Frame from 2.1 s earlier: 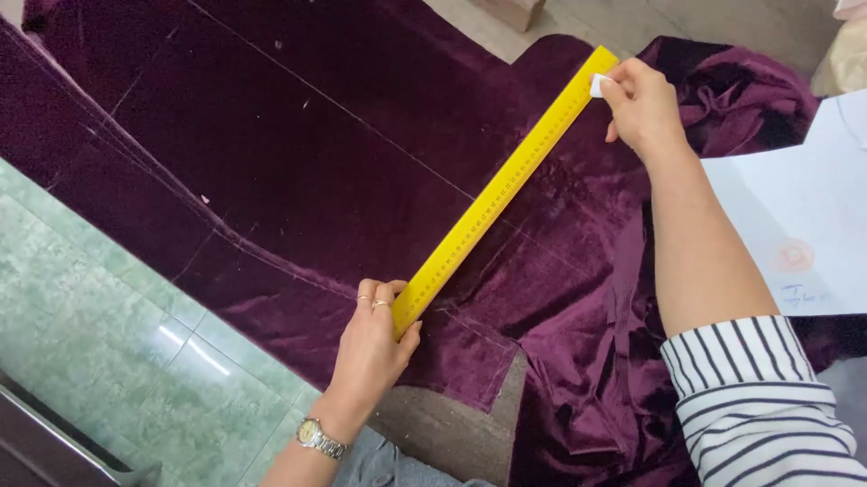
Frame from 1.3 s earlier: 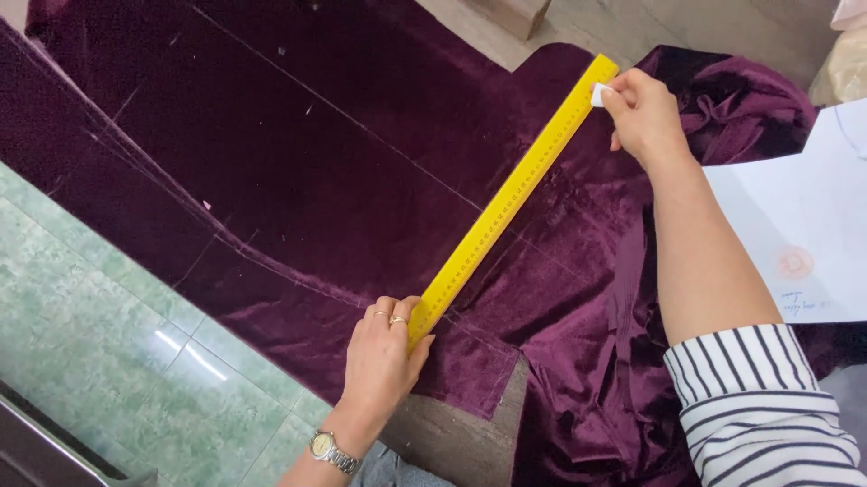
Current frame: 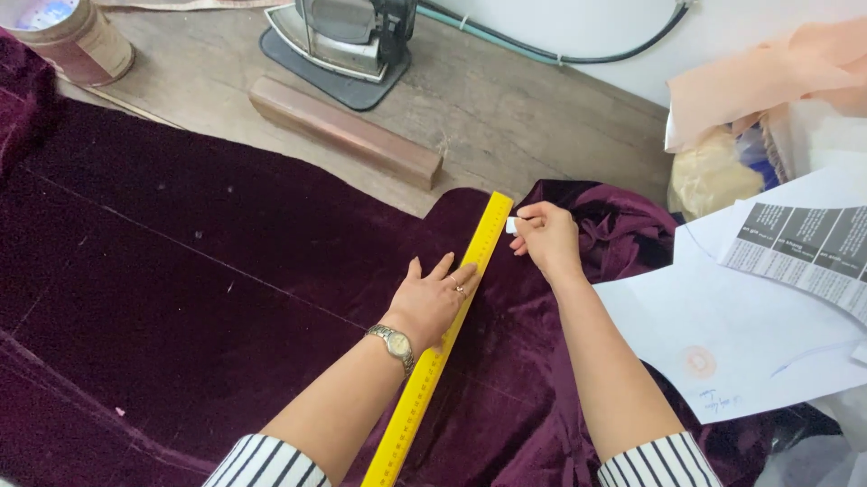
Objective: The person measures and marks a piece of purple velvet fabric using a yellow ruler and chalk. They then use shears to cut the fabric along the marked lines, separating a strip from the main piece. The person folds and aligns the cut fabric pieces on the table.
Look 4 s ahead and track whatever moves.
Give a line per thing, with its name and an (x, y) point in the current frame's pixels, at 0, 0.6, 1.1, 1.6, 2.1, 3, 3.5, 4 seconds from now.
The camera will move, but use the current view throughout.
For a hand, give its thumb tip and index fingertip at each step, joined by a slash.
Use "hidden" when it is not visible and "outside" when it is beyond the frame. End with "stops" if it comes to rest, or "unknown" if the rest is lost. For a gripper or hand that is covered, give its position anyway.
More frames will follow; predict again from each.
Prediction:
yellow ruler: (438, 344) (429, 366) (431, 372) (422, 385) (417, 408) (446, 334) (11, 376) outside
white tailor's chalk: (512, 225) (494, 255) (452, 380) (440, 385) (445, 452) (494, 173) stops
left hand: (431, 346)/(475, 279) (427, 338)/(478, 276) (436, 351)/(447, 320) (405, 389)/(442, 338) (396, 415)/(404, 375) (385, 450)/(378, 464) outside outside
right hand: (517, 225)/(516, 215) (503, 253)/(496, 249) (461, 381)/(453, 374) (444, 387)/(441, 380) (452, 455)/(449, 440) (514, 166)/(519, 160) (480, 266)/(473, 271) (157, 171)/(167, 182)

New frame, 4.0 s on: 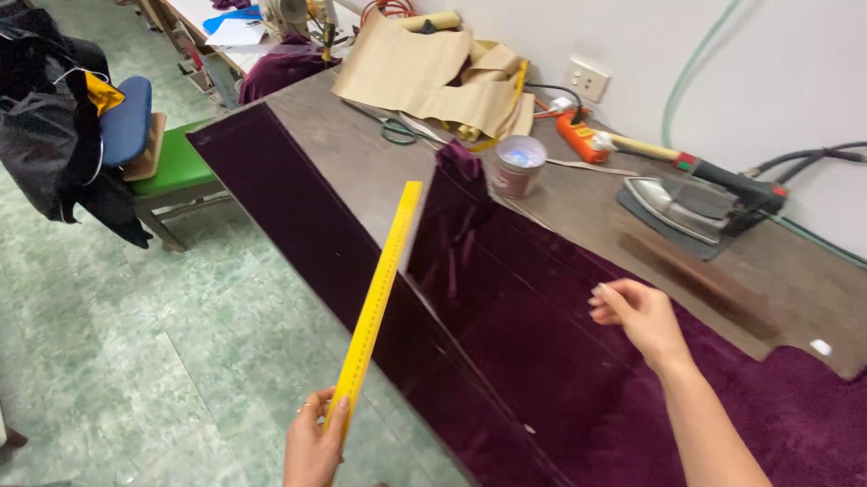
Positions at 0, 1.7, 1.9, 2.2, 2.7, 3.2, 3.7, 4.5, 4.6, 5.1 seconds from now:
yellow ruler: (374, 300) (315, 168) (363, 192) (422, 143) (477, 131) hidden hidden hidden hidden hidden
green-handled shears: (390, 127) (429, 161) (466, 225) outside outside outside outside outside outside outside
left hand: (345, 403)/(343, 395) (248, 226)/(257, 206) (286, 213)/(301, 200) (347, 186)/(352, 166) (410, 218)/(417, 203) outside outside outside outside outside
right hand: (601, 292)/(594, 298) (433, 210)/(448, 208) (467, 272)/(491, 265) outside outside outside outside outside outside outside

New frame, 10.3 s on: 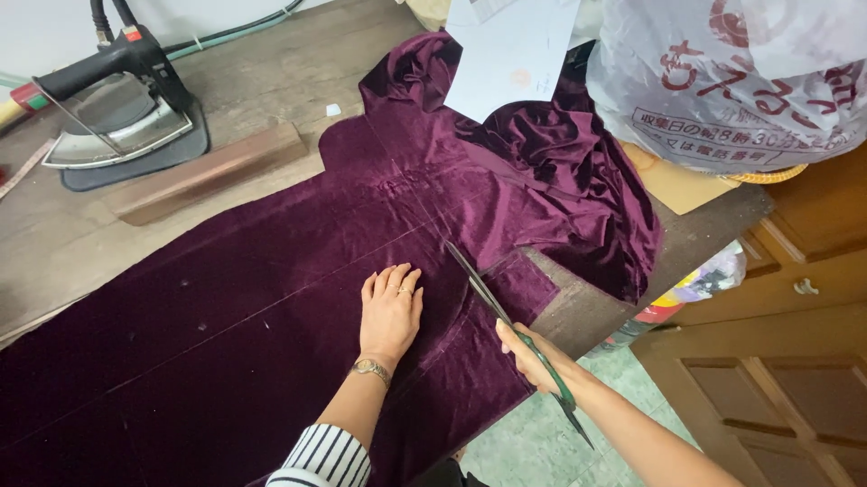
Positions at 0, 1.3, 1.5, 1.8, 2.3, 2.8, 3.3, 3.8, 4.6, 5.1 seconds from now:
green-handled shears: (508, 326) (491, 298) (474, 272) (468, 264) (452, 234) (450, 229) (440, 215) (422, 191) (402, 163) (400, 161)
right hand: (502, 323)/(506, 351) (482, 288)/(499, 329) (466, 265)/(481, 306) (451, 256)/(484, 288) (441, 226)/(462, 265) (438, 223)/(462, 261) (424, 212)/(459, 237) (408, 187)/(437, 219) (389, 159)/(415, 194) (388, 159)/(419, 181)

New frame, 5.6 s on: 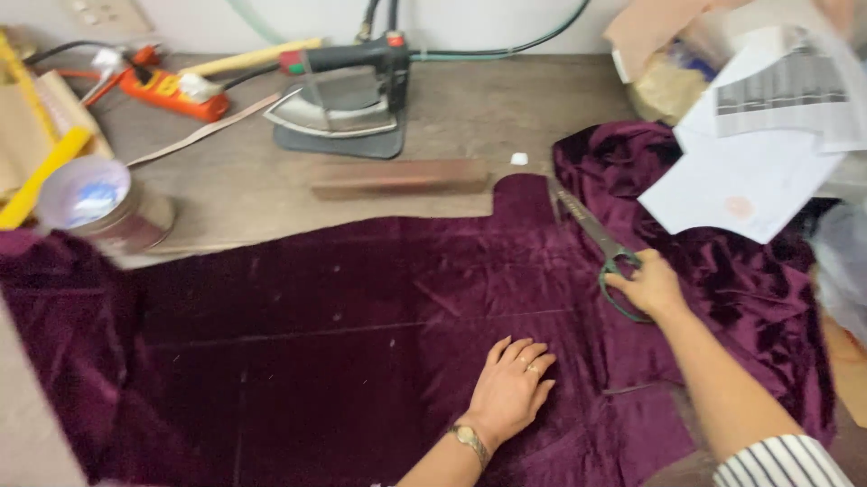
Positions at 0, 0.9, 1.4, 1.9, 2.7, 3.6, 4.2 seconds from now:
long purple velvet offcut: (339, 338) (366, 310) (368, 318) (385, 282) (376, 278) (320, 236) (379, 244)
left hand: (547, 383)/(552, 356) (281, 284)/(273, 279) (330, 322)/(303, 289) (125, 319)/(114, 335) (373, 337)/(324, 279) (301, 218)/(260, 168) (584, 303)/(561, 297)
right hand: (601, 276)/(630, 269) (500, 260)/(505, 251) (462, 289)/(475, 274) (608, 223)/(613, 192) (412, 289)/(409, 277) (621, 291)/(620, 283) (639, 303)/(646, 283)

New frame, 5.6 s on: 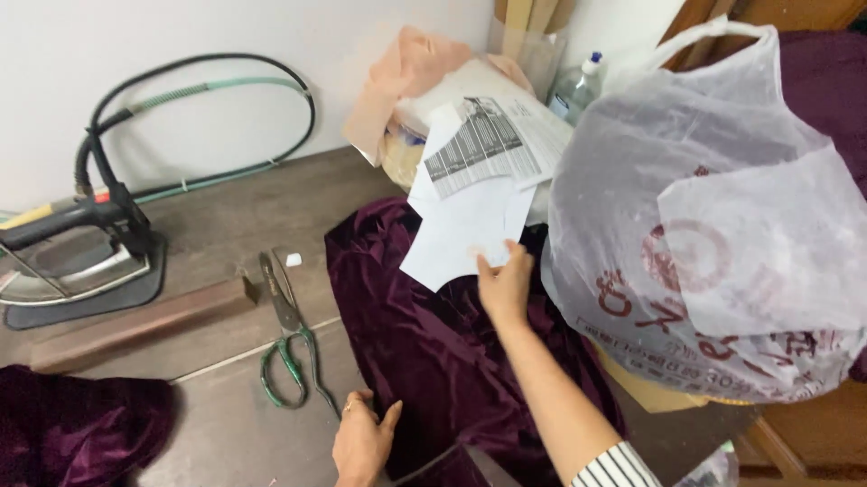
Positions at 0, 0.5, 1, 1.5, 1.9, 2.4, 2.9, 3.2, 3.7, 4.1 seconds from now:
large crumpled purple velvet piece: (454, 338) (454, 338) (454, 338) (465, 337) (462, 298) (409, 189) (296, 120) (267, 117) (261, 245) (249, 246)
white paper pattern sheets: (474, 192) (467, 152) (512, 141) stops
left hand: (397, 404)/(370, 401) (394, 409)/(375, 407) (410, 391)/(372, 387) (431, 371)/(414, 368) (367, 244)/(362, 233) (162, 40)/(121, 38) outside outside outside (207, 20)/outside
right hand: (478, 260)/(501, 249) (498, 204)/(503, 206) (492, 264)/(498, 255) (545, 410)/(590, 388) (531, 284)/(524, 274) (601, 49)/(591, 49) outside (527, 33)/(596, 91) outside/(512, 29) (214, 135)/(267, 136)

